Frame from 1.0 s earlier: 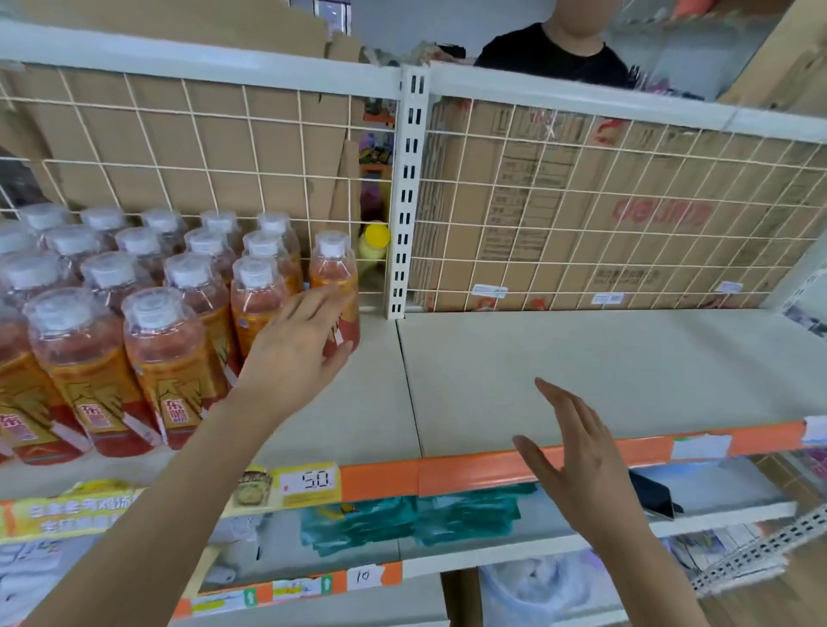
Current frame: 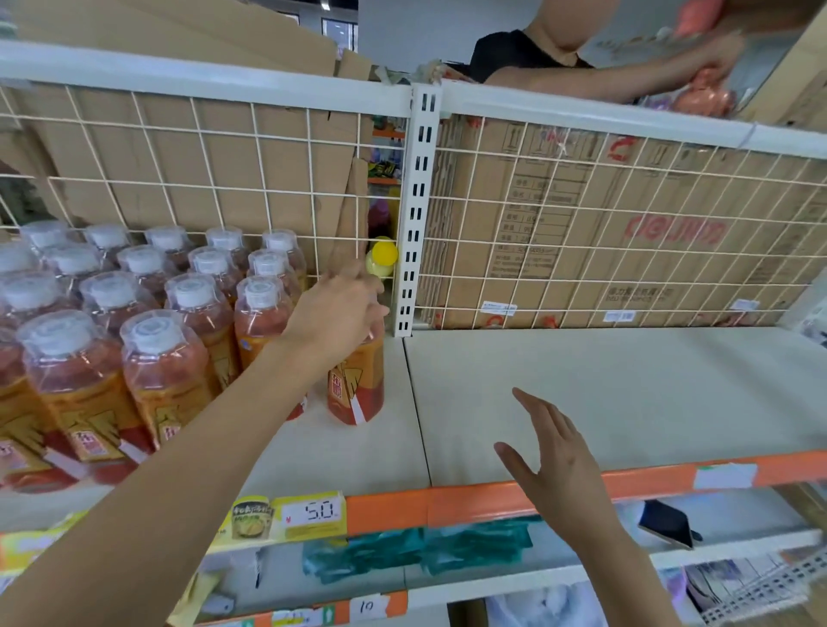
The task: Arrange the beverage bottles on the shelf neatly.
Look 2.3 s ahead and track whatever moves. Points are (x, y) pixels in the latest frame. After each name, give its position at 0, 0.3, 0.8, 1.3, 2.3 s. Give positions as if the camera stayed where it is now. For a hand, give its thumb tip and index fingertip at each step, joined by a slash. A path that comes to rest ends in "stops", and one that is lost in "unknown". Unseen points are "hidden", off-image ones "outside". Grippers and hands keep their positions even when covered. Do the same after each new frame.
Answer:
orange drink bottle with clear cap: (355, 362) (335, 417) (263, 420) (267, 400) (259, 395)
left hand: (384, 301)/(380, 286) (360, 342)/(365, 318) (298, 348)/(297, 320) (157, 366)/(157, 315) (130, 395)/(130, 320)
right hand: (497, 446)/(512, 394) (507, 508)/(524, 451) (382, 483)/(400, 416) (244, 446)/(303, 370) (253, 435)/(290, 384)

